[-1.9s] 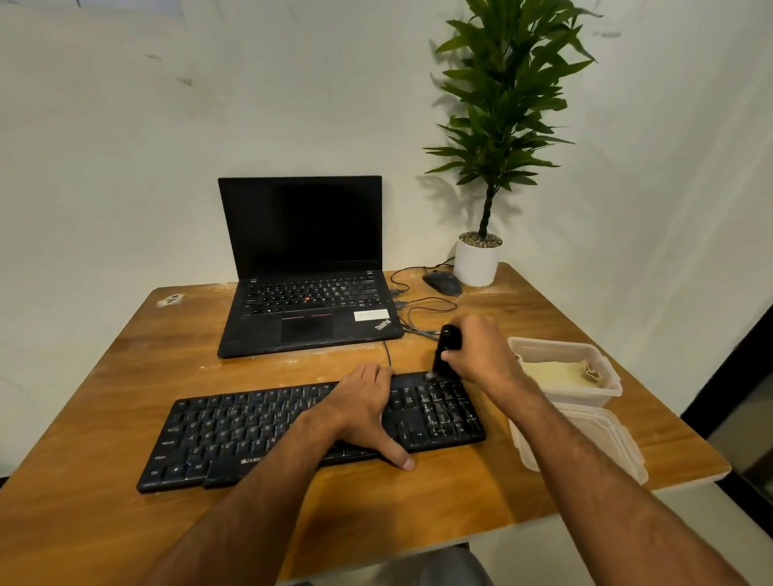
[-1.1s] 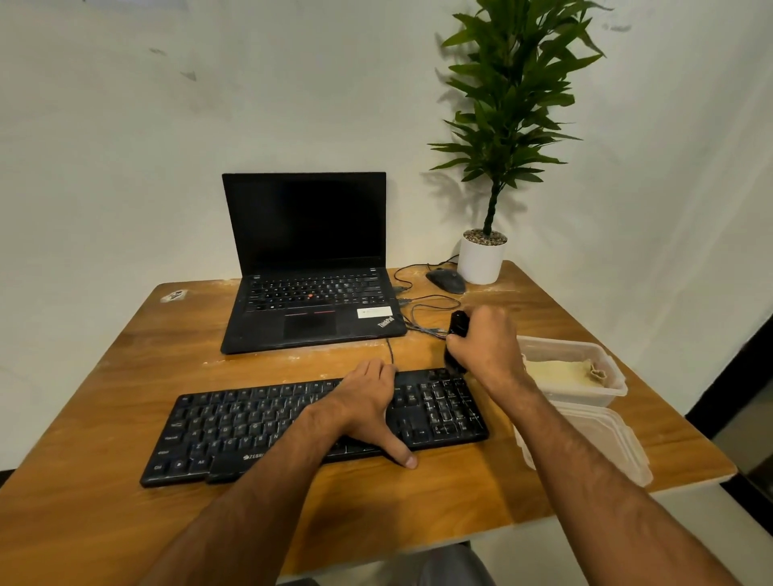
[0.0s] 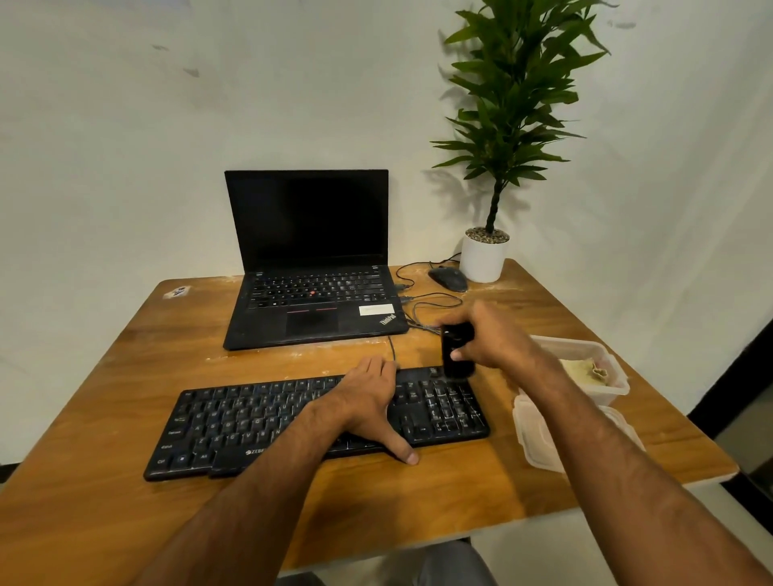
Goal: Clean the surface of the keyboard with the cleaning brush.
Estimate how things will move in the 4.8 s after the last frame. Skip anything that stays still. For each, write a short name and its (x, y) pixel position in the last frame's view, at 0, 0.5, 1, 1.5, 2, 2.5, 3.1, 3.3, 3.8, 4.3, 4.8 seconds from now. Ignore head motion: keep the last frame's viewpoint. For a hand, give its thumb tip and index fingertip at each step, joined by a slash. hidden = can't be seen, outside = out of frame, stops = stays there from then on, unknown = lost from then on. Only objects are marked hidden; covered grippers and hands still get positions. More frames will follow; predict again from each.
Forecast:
black cleaning brush: (457, 350) (438, 358) (425, 355) (468, 360) (475, 369) (484, 396) (456, 355) (463, 377) (464, 383) (446, 368) (426, 370)
right hand: (452, 356)/(435, 321) (431, 365)/(419, 330) (419, 360)/(416, 324) (457, 356)/(462, 322) (468, 369)/(469, 341) (475, 380)/(471, 352) (451, 345)/(456, 340) (453, 375)/(459, 363) (456, 383)/(452, 342) (444, 379)/(426, 343) (424, 375)/(404, 329)

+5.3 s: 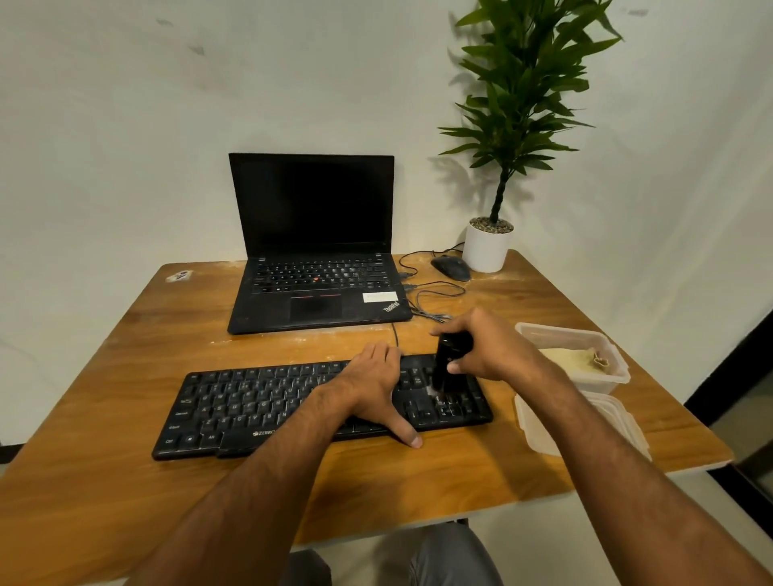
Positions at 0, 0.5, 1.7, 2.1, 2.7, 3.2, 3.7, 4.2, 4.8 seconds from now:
black cleaning brush: (451, 359) (477, 358) (463, 368) (467, 375) (486, 377) (449, 336) (477, 379) (463, 330) (469, 333)
right hand: (446, 367)/(429, 324) (473, 367)/(456, 326) (457, 377)/(441, 338) (462, 386)/(450, 341) (478, 379)/(471, 339) (438, 331)/(449, 321) (465, 367)/(469, 352) (454, 330)/(457, 311) (460, 329)/(465, 314)

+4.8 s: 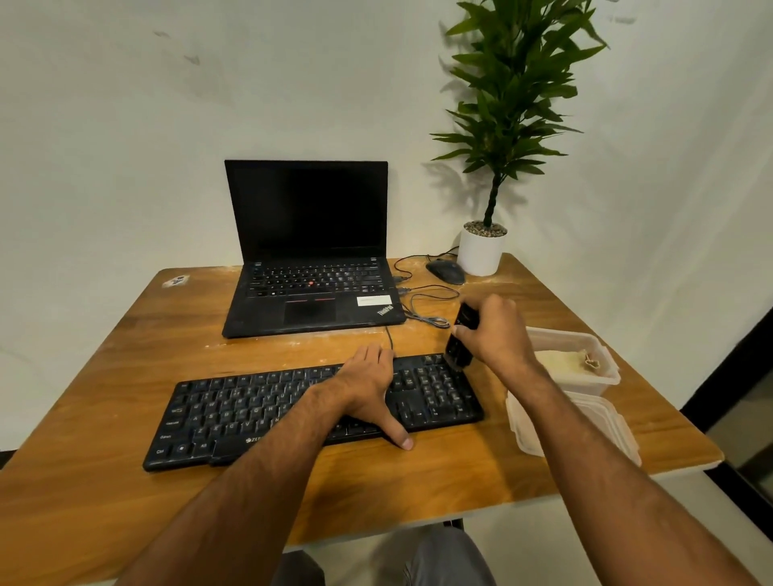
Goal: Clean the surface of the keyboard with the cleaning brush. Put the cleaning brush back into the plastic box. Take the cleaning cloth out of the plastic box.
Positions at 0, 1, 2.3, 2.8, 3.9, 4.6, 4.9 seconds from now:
black cleaning brush: (461, 336) (438, 358) (479, 423) (512, 455) (502, 450) stops
yellow cleaning cloth: (565, 364) (565, 364) (565, 364) (565, 364) (572, 358) (569, 341) (566, 306)
left hand: (407, 444)/(394, 357) (406, 420)/(397, 346) (464, 446)/(467, 403) (501, 467)/(504, 433) (547, 358)/(550, 345) (547, 347)/(547, 341) (533, 293)/(537, 288)
right hand: (451, 331)/(456, 317) (439, 355)/(454, 334) (485, 461)/(482, 398) (517, 490)/(523, 433) (582, 353)/(570, 345) (576, 342)/(574, 338) (584, 294)/(578, 287)

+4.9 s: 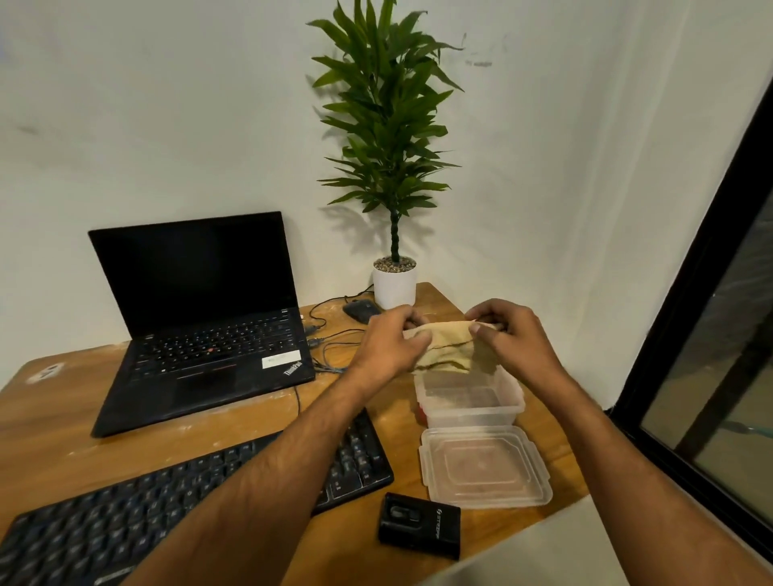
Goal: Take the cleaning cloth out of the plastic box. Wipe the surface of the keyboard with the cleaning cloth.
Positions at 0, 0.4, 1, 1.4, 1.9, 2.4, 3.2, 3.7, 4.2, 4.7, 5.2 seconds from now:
yellow cleaning cloth: (452, 346) (341, 379) (100, 516) (51, 555) (19, 556) outside outside outside outside outside outside
left hand: (427, 332)/(429, 328) (318, 369)/(312, 352) (80, 490)/(70, 479) (37, 517)/(24, 495) outside/(7, 512) outside/(17, 512) outside/(6, 497) outside/(8, 495) outside/(9, 498) outside/(11, 498) outside/(11, 498)
right hand: (473, 327)/(466, 321) (365, 368)/(373, 349) (172, 465)/(139, 475) (109, 508)/(109, 491) (29, 568)/(28, 535) (0, 535)/outside (6, 543)/outside (16, 539)/outside outside outside outside

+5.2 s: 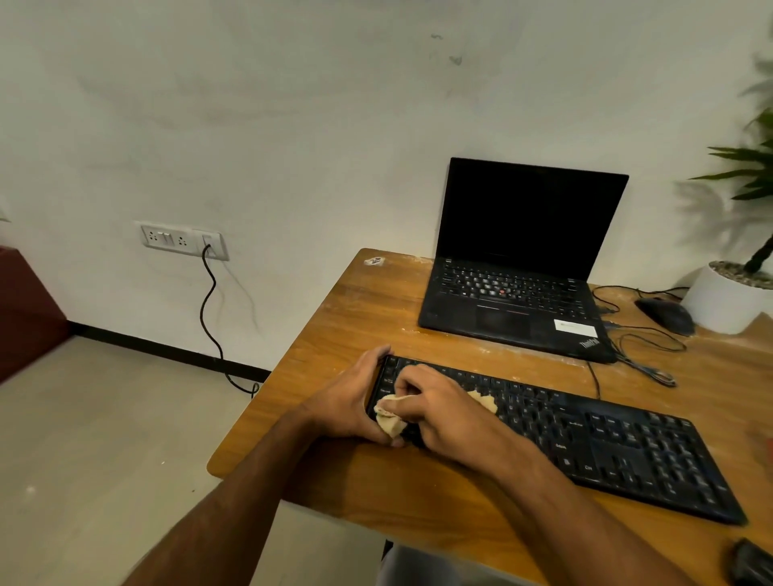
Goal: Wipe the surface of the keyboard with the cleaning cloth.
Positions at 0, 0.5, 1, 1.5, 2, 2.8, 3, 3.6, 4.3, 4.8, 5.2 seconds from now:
yellow cleaning cloth: (406, 412) (430, 400) (453, 397) (456, 391) (439, 380) (462, 379) (413, 371) (455, 376) (447, 383) (445, 389) (478, 401)
left hand: (402, 446)/(392, 345) (403, 444)/(394, 343) (400, 442)/(393, 344) (400, 443)/(394, 343) (400, 445)/(394, 344) (401, 443)/(393, 343) (399, 445)/(395, 345) (425, 443)/(431, 347) (413, 444)/(422, 352) stops
right hand: (393, 411)/(380, 403) (422, 396)/(406, 385) (445, 397)/(434, 387) (450, 392)/(444, 390) (439, 382)/(425, 375) (460, 378)/(449, 372) (408, 362)/(394, 346) (450, 372)/(438, 355) (442, 378)/(427, 363) (436, 387)/(423, 370) (473, 401)/(458, 380)

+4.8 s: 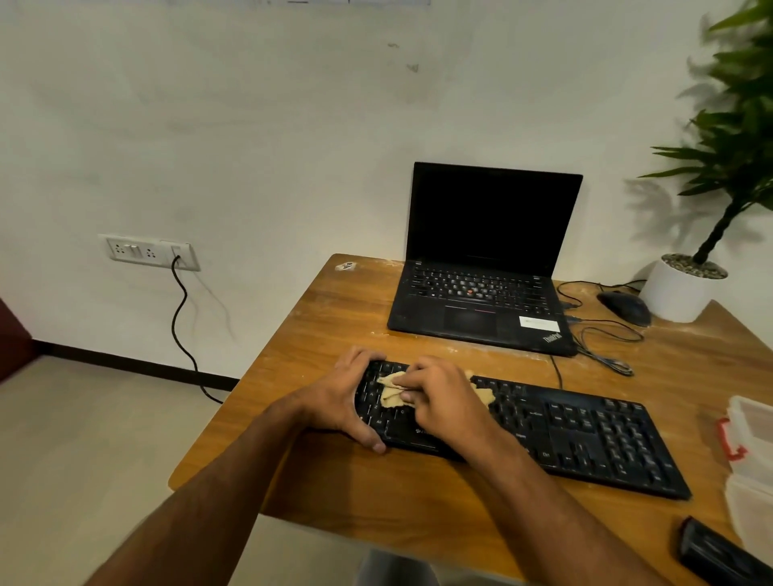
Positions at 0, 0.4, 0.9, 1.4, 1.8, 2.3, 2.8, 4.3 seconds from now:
yellow cleaning cloth: (409, 390) (442, 400) (417, 400) (408, 400) (407, 404) (423, 418) (464, 429) (403, 388)
right hand: (401, 389)/(388, 372) (437, 400)/(423, 380) (407, 404)/(391, 385) (399, 402)/(383, 391) (389, 406)/(378, 393) (408, 424)/(391, 408) (465, 441)/(440, 425) (395, 388)/(381, 375)

